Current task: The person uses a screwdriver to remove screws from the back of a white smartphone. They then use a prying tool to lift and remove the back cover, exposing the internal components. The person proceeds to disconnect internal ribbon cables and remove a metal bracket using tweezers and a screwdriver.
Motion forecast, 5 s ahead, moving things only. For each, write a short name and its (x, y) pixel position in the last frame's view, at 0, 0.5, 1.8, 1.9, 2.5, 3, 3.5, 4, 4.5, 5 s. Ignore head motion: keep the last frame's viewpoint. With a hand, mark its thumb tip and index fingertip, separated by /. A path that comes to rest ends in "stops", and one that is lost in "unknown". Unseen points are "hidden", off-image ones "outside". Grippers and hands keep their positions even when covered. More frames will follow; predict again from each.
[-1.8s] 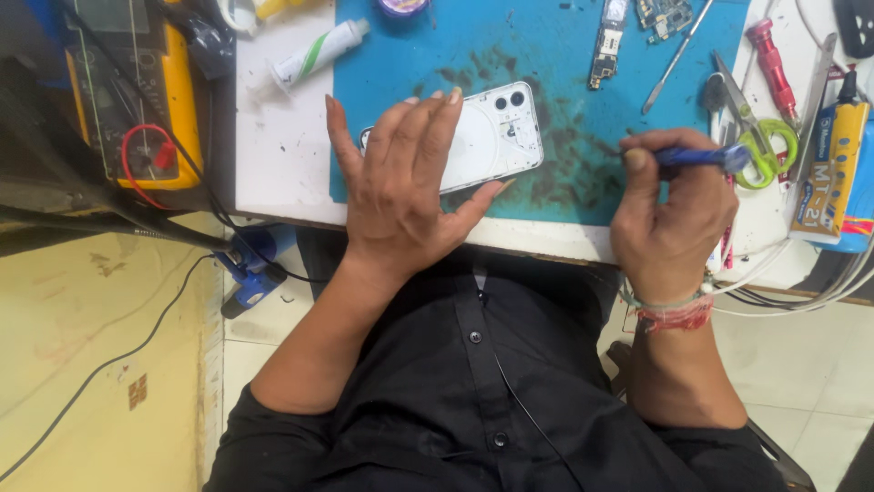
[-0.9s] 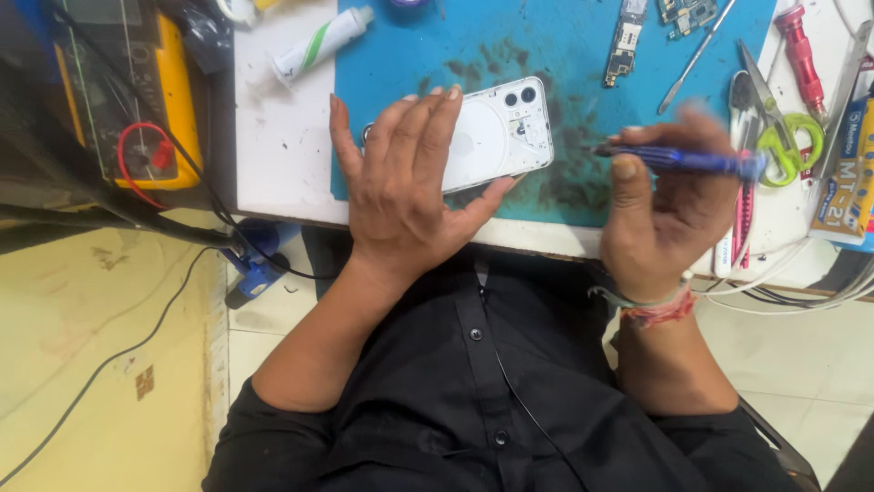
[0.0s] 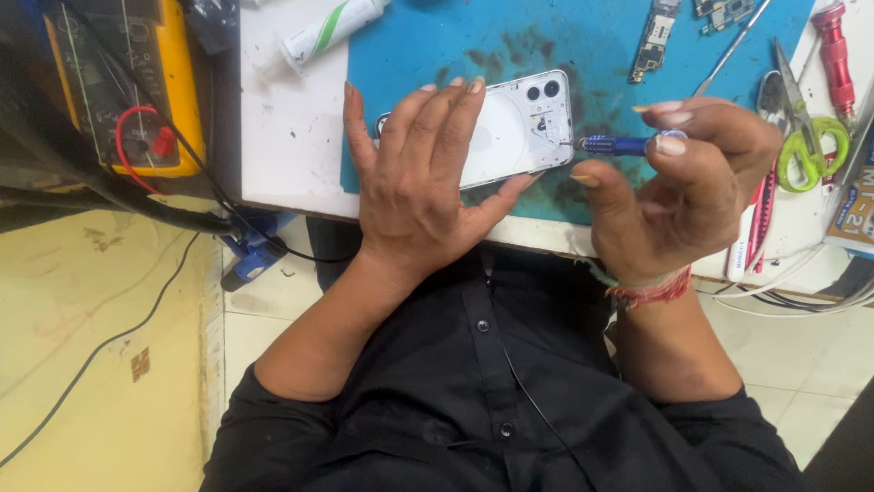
blue screwdriver: (628, 145) (631, 153) (635, 158) (635, 155) (634, 153) (630, 143) (704, 116) (636, 154) (613, 144) (589, 164)
left hand: (526, 177)/(473, 87) (521, 180)/(477, 89) (521, 180)/(480, 89) (522, 179)/(479, 87) (521, 180)/(480, 89) (522, 180)/(479, 89) (519, 180)/(477, 90) (529, 206)/(510, 175) (521, 191)/(509, 182) (527, 202)/(500, 200)
right hand: (580, 169)/(661, 148) (632, 157)/(673, 146) (623, 166)/(674, 164) (632, 165)/(680, 159) (623, 162)/(674, 153) (635, 151)/(679, 130) (746, 119)/(816, 95) (668, 149)/(735, 116) (649, 136)/(699, 103) (584, 182)/(661, 134)

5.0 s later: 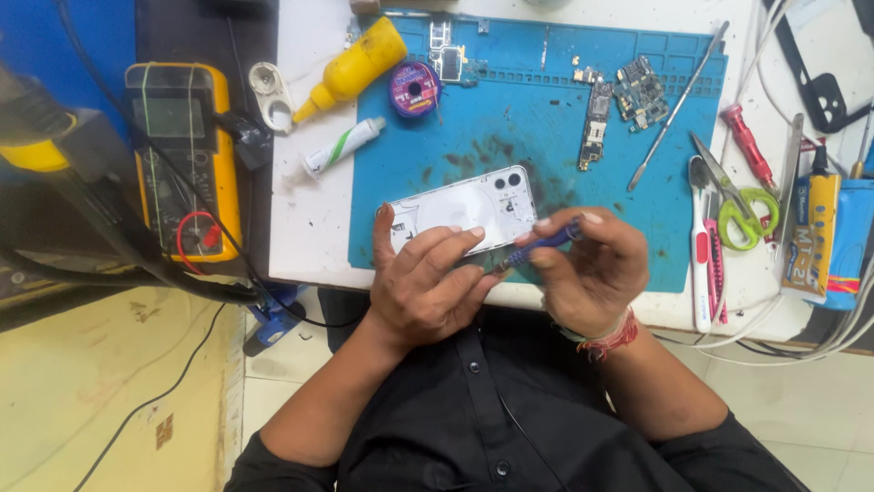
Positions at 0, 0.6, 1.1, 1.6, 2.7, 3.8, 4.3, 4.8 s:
blue screwdriver: (542, 243) (609, 194) (597, 201) (548, 182) (623, 174) (666, 169) stops
red screwdriver: (750, 148) (750, 148) (750, 148) (750, 148) (750, 148) (621, 158) (543, 164) (511, 176)
left hand: (496, 276)/(474, 274) (482, 257)/(432, 194) (486, 261)/(433, 183) (488, 258)/(435, 181) (483, 258)/(458, 202) stops
right hand: (537, 258)/(585, 221) (616, 201)/(666, 182) (600, 210)/(651, 189) (545, 187)/(555, 165) (614, 174)/(678, 150) (762, 145)/(783, 112) (546, 169)/(586, 133) (511, 178)/(536, 153)

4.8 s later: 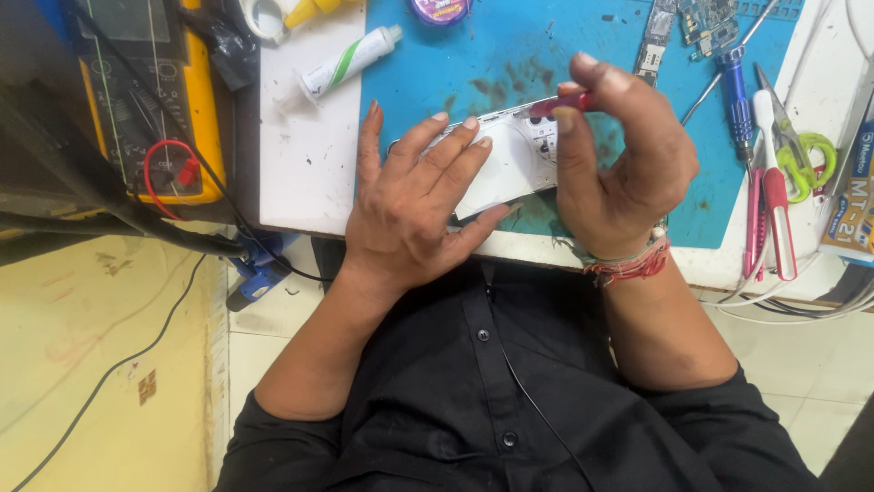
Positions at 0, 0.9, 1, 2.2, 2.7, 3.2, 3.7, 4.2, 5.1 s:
white smartphone: (481, 163) (482, 163) (483, 162) (486, 158) (486, 159) (488, 161) (493, 154) (510, 155) (511, 146)
red screwdriver: (563, 104) (545, 78) (544, 77) (547, 71) (551, 75) (559, 70) (622, 57) (777, 88) (546, 205)
left hand: (506, 207)/(483, 142) (501, 206)/(481, 140) (502, 207)/(481, 138) (508, 205)/(479, 135) (507, 208)/(485, 135) (505, 207)/(487, 138) (526, 132)/(512, 99) (544, 134)/(533, 41) (486, 212)/(399, 102)
right hand: (562, 106)/(606, 72) (542, 76)/(559, 30) (549, 73)/(562, 30) (541, 76)/(556, 29) (559, 72)/(571, 36) (573, 73)/(600, 18) (655, 54)/(721, 3) (802, 103)/outside (543, 189)/(541, 153)

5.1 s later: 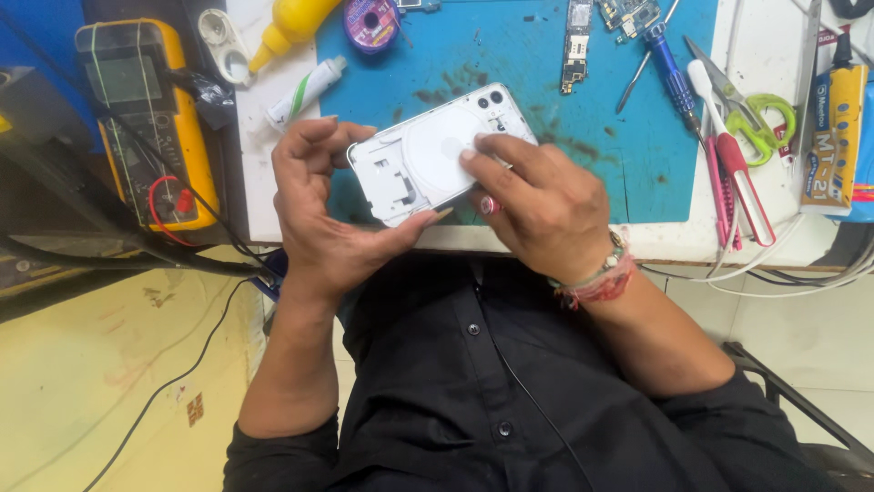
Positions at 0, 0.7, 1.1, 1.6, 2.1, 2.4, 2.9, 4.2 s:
white smartphone: (444, 153) (503, 127) (498, 131) (507, 139) (470, 81) (555, 71) (668, 70) (497, 150)
red screwdriver: (488, 205) (544, 95) (541, 97) (555, 90) (556, 139) (640, 147) (773, 146) (527, 235)
left hand: (434, 217)/(333, 126) (357, 175)/(319, 121) (357, 170)/(336, 124) (363, 162)/(350, 122) (359, 167)/(340, 122) (489, 256)/(476, 163) (557, 288)/(578, 149) (458, 238)/(369, 79)
right hand: (486, 190)/(471, 156) (529, 103)/(515, 80) (524, 106)/(510, 85) (524, 107)/(514, 88) (550, 86)/(544, 76) (606, 101)/(597, 76) (721, 107)/(719, 76) (507, 192)/(507, 165)

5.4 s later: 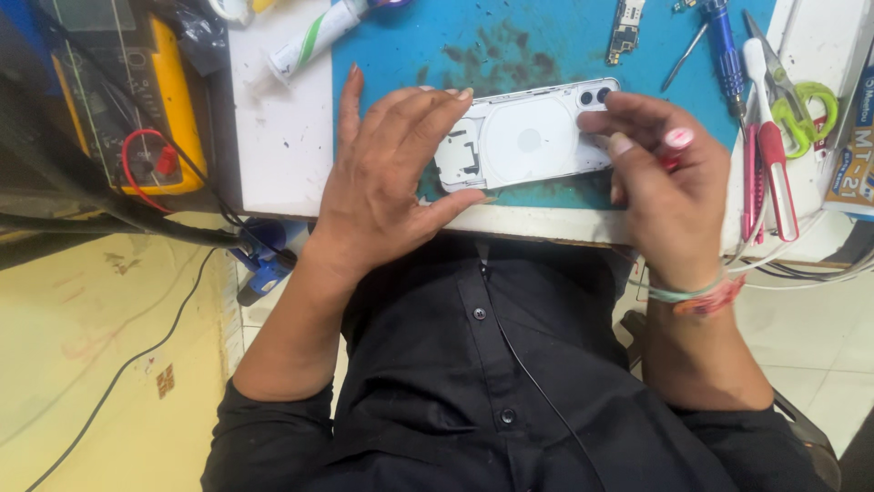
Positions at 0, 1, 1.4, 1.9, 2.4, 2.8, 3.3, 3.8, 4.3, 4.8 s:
red screwdriver: (673, 148) (744, 138) (656, 195) (706, 185) (703, 191) (703, 192) (700, 190) (692, 178) (688, 176) (642, 226)
left hand: (481, 202)/(465, 93) (526, 195)/(517, 97) (593, 216)/(584, 98) (503, 189)/(472, 93) (504, 187)/(473, 99) (496, 176)/(476, 107) (486, 171)/(464, 112) (446, 132)/(410, 72) (470, 197)/(452, 130) (470, 198)/(445, 150)
right hand: (622, 143)/(615, 102) (669, 141)/(672, 106) (603, 148)/(639, 131) (644, 133)/(670, 135) (639, 136)/(661, 138) (641, 137)/(663, 138) (643, 136)/(665, 142) (644, 134)/(668, 136) (640, 134)/(664, 133) (595, 177)/(617, 159)

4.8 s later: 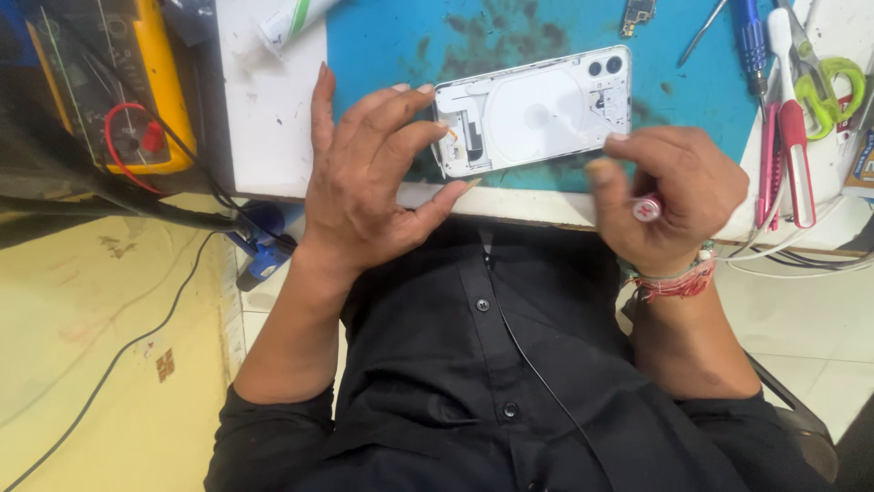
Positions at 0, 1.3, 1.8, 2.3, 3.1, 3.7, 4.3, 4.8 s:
red screwdriver: (647, 209) (725, 55) stops
metal tweezers: hidden hidden hidden hidden (787, 171) (570, 195) (563, 198) (540, 211)
left hand: (466, 182)/(438, 130) (470, 175)/(431, 149) stops

